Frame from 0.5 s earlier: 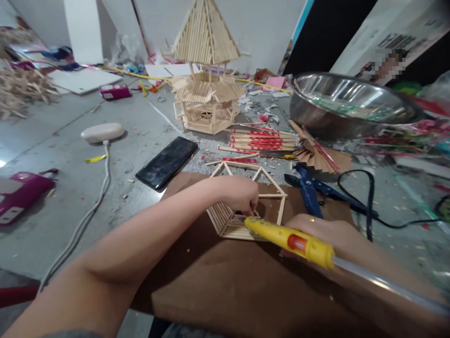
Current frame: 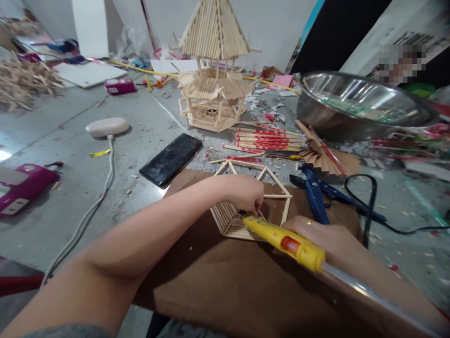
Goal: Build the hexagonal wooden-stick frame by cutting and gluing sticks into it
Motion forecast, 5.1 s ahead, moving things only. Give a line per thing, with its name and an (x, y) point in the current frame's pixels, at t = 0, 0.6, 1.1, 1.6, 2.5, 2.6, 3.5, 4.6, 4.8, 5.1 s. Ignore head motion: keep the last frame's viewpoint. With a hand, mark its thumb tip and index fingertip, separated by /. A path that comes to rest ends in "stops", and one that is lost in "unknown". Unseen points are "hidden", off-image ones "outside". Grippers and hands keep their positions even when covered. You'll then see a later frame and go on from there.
yellow hot glue gun: (287, 242) (295, 244) (351, 235) outside (404, 178) (410, 178) hidden (391, 177) stops
long wooden stick: hidden hidden hidden hidden hidden hidden hidden hidden (285, 135) (364, 189)
left hand: (254, 214)/(254, 214) (256, 216)/(253, 214) (255, 217)/(253, 214) (247, 199)/(247, 198) (262, 169)/(253, 175) (263, 168)/(254, 173) (220, 168)/(222, 166) (215, 170)/(218, 165) (218, 169)/(221, 163) (250, 182)/(252, 180)
right hand: (290, 246)/(284, 239) (297, 246)/(292, 250) (317, 248)/(316, 236) (449, 202)/(409, 202) (394, 171)/(378, 172) (396, 171)/(380, 172) unknown

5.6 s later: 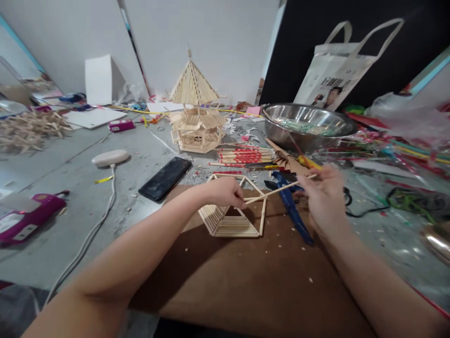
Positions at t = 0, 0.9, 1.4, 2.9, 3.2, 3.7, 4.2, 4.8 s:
blue cutting pliers: (292, 207) (292, 207) (292, 207) (292, 207) (292, 207) (292, 207) (291, 195) (287, 183)
long wooden stick: (280, 190) (267, 212) (266, 214) (272, 208) (283, 203) (266, 161) (263, 153) (272, 142)
left hand: (245, 208)/(243, 209) (241, 213)/(240, 214) (240, 213)/(237, 214) (245, 209)/(240, 210) (249, 201)/(244, 205) (243, 176)/(240, 183) (244, 171)/(240, 182) (250, 170)/(248, 180)
right hand: (297, 179)/(312, 167) (260, 214)/(255, 214) (258, 215)/(254, 215) (262, 210)/(257, 209) (267, 206)/(262, 204) (296, 186)/(296, 186) (289, 205)/(297, 190) (294, 198)/(289, 174)

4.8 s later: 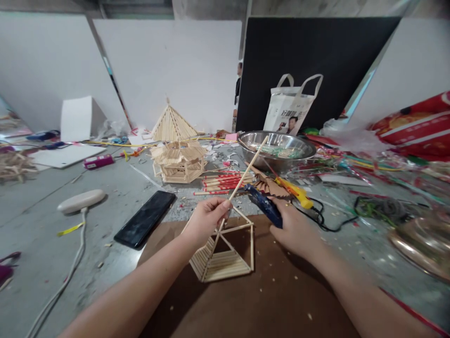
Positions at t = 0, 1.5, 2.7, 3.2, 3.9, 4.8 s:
blue cutting pliers: (267, 207) (254, 222) stops
long wooden stick: (246, 173) (271, 188) (269, 186) (273, 186) (279, 192) (270, 189)
left hand: (230, 202)/(231, 210) (239, 219)/(234, 231) (238, 219)/(238, 230) (242, 219)/(246, 225) (241, 222)/(243, 230) (236, 221)/(235, 233)
right hand: (276, 222)/(268, 198) (266, 237)/(256, 213) (262, 235)/(256, 220) (264, 237)/(255, 216) (267, 239)/(251, 212) (267, 238)/(249, 212)

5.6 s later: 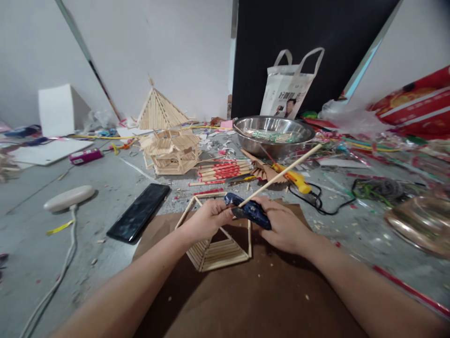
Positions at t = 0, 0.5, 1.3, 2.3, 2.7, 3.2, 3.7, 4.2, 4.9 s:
long wooden stick: (276, 178) (277, 180) (270, 172) (279, 176) (283, 184) (274, 179) (272, 177) (274, 176) (276, 177)
left hand: (239, 213)/(243, 220) (242, 213)/(242, 224) (235, 207)/(236, 213) (232, 209)/(239, 211) (224, 209)/(234, 206) (232, 209)/(235, 217) (242, 211)/(234, 225) (240, 208)/(229, 222) (242, 212)/(235, 222)
right hand: (263, 225)/(249, 209) (263, 224)/(248, 206) (259, 223)/(253, 208) (265, 225)/(246, 199) (263, 226)/(246, 198) (264, 226)/(244, 200) (265, 224)/(245, 201) (264, 224)/(247, 202) (263, 224)/(247, 205)

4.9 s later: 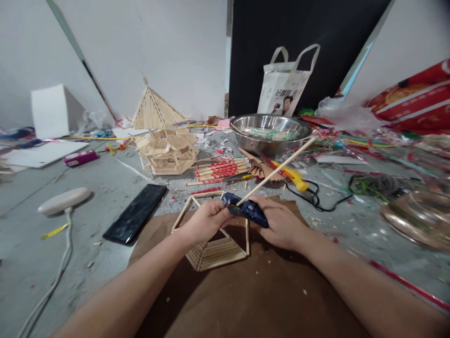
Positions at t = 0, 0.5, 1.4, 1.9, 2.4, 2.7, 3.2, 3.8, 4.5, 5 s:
long wooden stick: (272, 175) (267, 171) (284, 183) (272, 175) (275, 179) (275, 177) (278, 180) (274, 178) (281, 184) (290, 194)
left hand: (238, 211)/(233, 221) (237, 208)/(242, 212) (226, 210)/(234, 207) (233, 209)/(232, 223) (228, 214)/(230, 227) (230, 214)/(232, 228) (230, 215)/(227, 229) (233, 213)/(228, 225) (228, 212)/(235, 212) (230, 213)/(236, 213)
right hand: (261, 222)/(245, 204) (258, 223)/(248, 207) (259, 223)/(241, 198) (257, 222)/(238, 197) (260, 223)/(244, 196) (259, 222)/(244, 197) (256, 219)/(243, 198) (261, 220)/(246, 200) (260, 222)/(244, 192) (258, 222)/(241, 195)

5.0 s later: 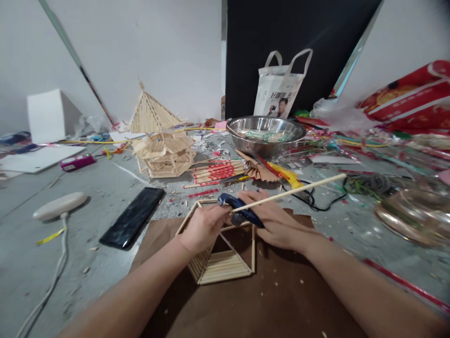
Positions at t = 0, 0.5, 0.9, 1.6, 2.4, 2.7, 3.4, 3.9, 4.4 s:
blue cutting pliers: (245, 210) (256, 193) (257, 191) (262, 189) stops
long wooden stick: (284, 194) (256, 166) (252, 180) (268, 201) (273, 213) (280, 204) (288, 198) stops
short wooden stick piece: hidden hidden hidden hidden hidden (239, 224) (224, 229) (225, 245) (219, 248)
left hand: (225, 215)/(233, 214) (226, 206)/(227, 213) (228, 206)/(229, 214) (236, 219)/(231, 230) (231, 224)/(228, 228) (236, 223)/(233, 233) (235, 219)/(234, 223) (226, 247)/(226, 246) (223, 248)/(223, 247)
right hand: (254, 222)/(236, 197) (259, 206)/(255, 180) (255, 203)/(263, 183) (245, 216)/(242, 210) (244, 219)/(246, 219) (253, 211)/(251, 211) (255, 204)/(253, 204) (244, 221)/(244, 219) (243, 225)/(243, 223)

